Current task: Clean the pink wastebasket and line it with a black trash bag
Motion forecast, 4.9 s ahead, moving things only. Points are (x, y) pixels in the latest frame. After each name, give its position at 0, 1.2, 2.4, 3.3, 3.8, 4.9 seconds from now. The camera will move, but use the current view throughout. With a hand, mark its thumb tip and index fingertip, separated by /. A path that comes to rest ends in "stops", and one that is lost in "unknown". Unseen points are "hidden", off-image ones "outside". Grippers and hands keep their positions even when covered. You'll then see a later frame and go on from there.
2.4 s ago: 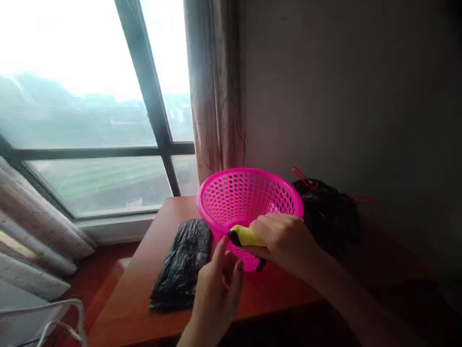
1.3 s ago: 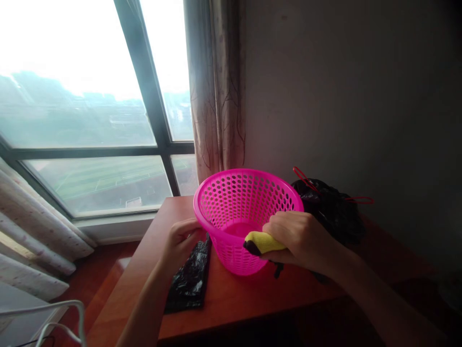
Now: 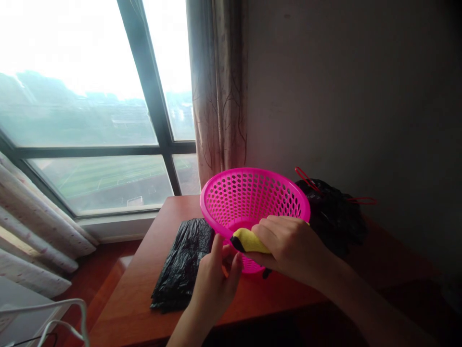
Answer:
yellow and black cleaning cloth: (250, 242) (263, 245) (270, 252) (259, 245) (262, 241) (257, 246)
left hand: (240, 255)/(236, 235) (209, 254)/(212, 234) (201, 220)/(201, 200) (214, 228)/(221, 234) (206, 200)/(206, 205) unknown
right hand: (246, 253)/(261, 244) (258, 257)/(269, 245) (265, 263)/(273, 247) (254, 256)/(267, 245) (258, 254)/(269, 240) (254, 258)/(265, 245)

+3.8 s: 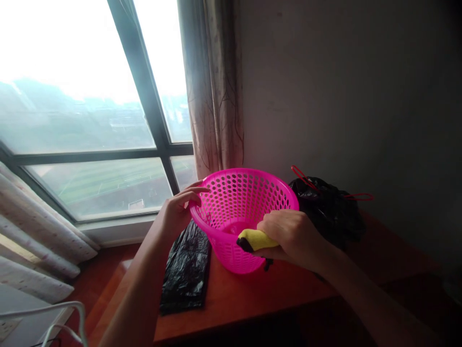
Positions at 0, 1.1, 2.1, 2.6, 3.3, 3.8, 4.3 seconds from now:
yellow and black cleaning cloth: (257, 241) (251, 246) (248, 248) (261, 246) (241, 254) (262, 241) (250, 234)
right hand: (252, 254)/(264, 240) (249, 258)/(260, 245) (243, 261)/(255, 247) (256, 258)/(264, 244) (234, 269)/(249, 253) (256, 252)/(264, 239) (244, 245)/(254, 234)

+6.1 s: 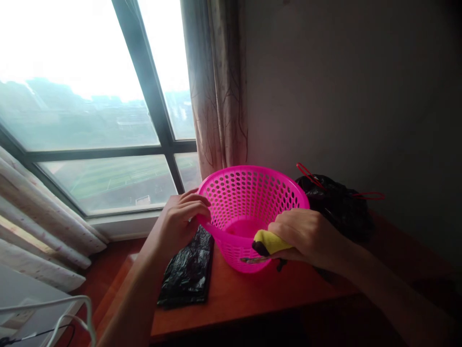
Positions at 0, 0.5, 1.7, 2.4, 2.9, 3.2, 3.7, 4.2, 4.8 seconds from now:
pink perforated wastebasket: (252, 216) (253, 214) (251, 213) (248, 211) (258, 210) (256, 209) (252, 208) (256, 201) (255, 218)
yellow and black cleaning cloth: (271, 243) (266, 237) (263, 240) (271, 246) (271, 236) (263, 232) (268, 234) (264, 247) (280, 230)
left hand: (205, 211)/(210, 222) (221, 227)/(237, 224) (209, 217)/(225, 210) (200, 216)/(206, 223) (196, 211)/(200, 208) (213, 211)/(217, 216) (222, 209)/(220, 214) (235, 228)/(233, 231) (220, 241)/(215, 260)
right hand: (268, 253)/(270, 237) (262, 250)/(269, 236) (258, 251)/(266, 238) (267, 255)/(270, 239) (268, 250)/(268, 231) (267, 242)/(260, 222) (283, 234)/(261, 228) (275, 262)/(251, 229) (288, 240)/(271, 232)

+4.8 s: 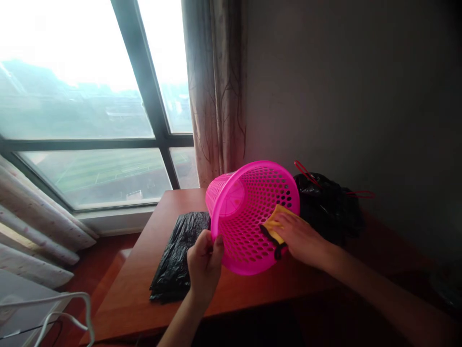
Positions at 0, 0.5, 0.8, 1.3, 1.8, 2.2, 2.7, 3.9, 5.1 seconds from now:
pink perforated wastebasket: (253, 214) (252, 211) (251, 214) (251, 215) (252, 213) (250, 211) (251, 213) (261, 212) (245, 186)
yellow and black cleaning cloth: (276, 226) (247, 238) (250, 211) (243, 245) (255, 183) (272, 219) (259, 178) (244, 241) (264, 208)
left hand: (218, 236)/(213, 255) (231, 236)/(227, 253) (233, 240)/(227, 259) (214, 232)/(209, 252) (219, 217)/(209, 236) (217, 217)/(210, 239) (222, 229)/(215, 251) (227, 220)/(223, 241) (204, 178)/(205, 193)
right hand: (284, 235)/(268, 227) (250, 252)/(239, 239) (248, 207)/(244, 203) (256, 259)/(232, 250) (261, 188)/(240, 189) (275, 230)/(262, 227) (256, 169)/(259, 167) (230, 237)/(219, 232) (284, 232)/(253, 214)

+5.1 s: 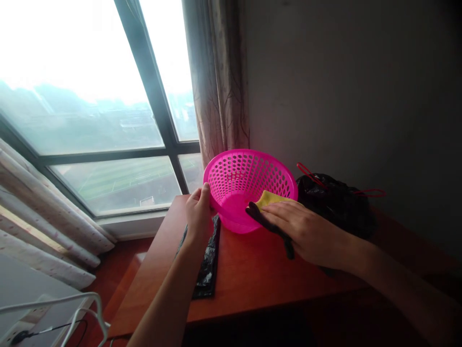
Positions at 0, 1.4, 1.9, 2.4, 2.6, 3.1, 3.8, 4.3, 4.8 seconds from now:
yellow and black cleaning cloth: (268, 210) (282, 207) (276, 234) (259, 224) (256, 225) (258, 222) (257, 218) (263, 219) (258, 235)
left hand: (210, 184)/(212, 198) (221, 183)/(218, 194) (213, 186)/(214, 196) (267, 193)/(265, 189) (265, 196)/(262, 193) (264, 197)/(265, 193) (265, 198)/(266, 195) (257, 200)/(263, 195) (245, 204)/(254, 202)
right hand: (289, 234)/(258, 216) (267, 227)/(279, 209) (278, 236)/(286, 228) (258, 233)/(253, 223) (257, 233)/(251, 226) (265, 230)/(263, 213) (268, 224)/(259, 214) (275, 220)/(267, 213) (272, 236)/(260, 228)

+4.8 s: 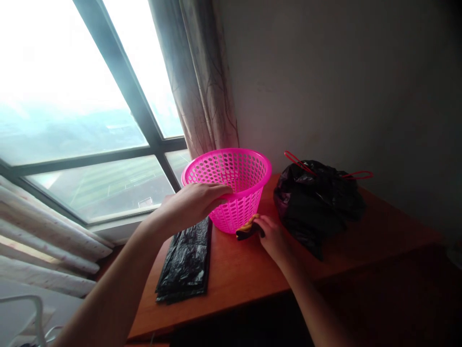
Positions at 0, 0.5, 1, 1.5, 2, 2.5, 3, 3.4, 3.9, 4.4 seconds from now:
pink perforated wastebasket: (228, 189) (232, 196) (236, 195) (237, 194) (232, 194) (229, 193) (227, 192) (228, 193) (235, 191) (236, 191)
yellow and black cleaning cloth: (248, 228) (269, 204) (256, 241) (269, 209) (251, 240) (260, 214) (251, 233) (258, 212) (254, 232) (262, 208)
left hand: (226, 200)/(237, 196) (224, 207)/(238, 202) (210, 208)/(223, 205) (200, 199)/(208, 198) (189, 184)/(198, 186) (253, 197)/(252, 194) (248, 201)/(252, 198) (242, 207)/(246, 202) (222, 203)/(232, 198) (208, 197)/(217, 198)
right hand: (263, 228)/(251, 221) (279, 206)/(273, 197) (273, 241)/(259, 232) (279, 214)/(275, 203) (265, 240)/(253, 235) (272, 219)/(266, 211) (266, 233)/(254, 224) (271, 212)/(265, 206) (269, 233)/(258, 224) (275, 213)/(270, 204)

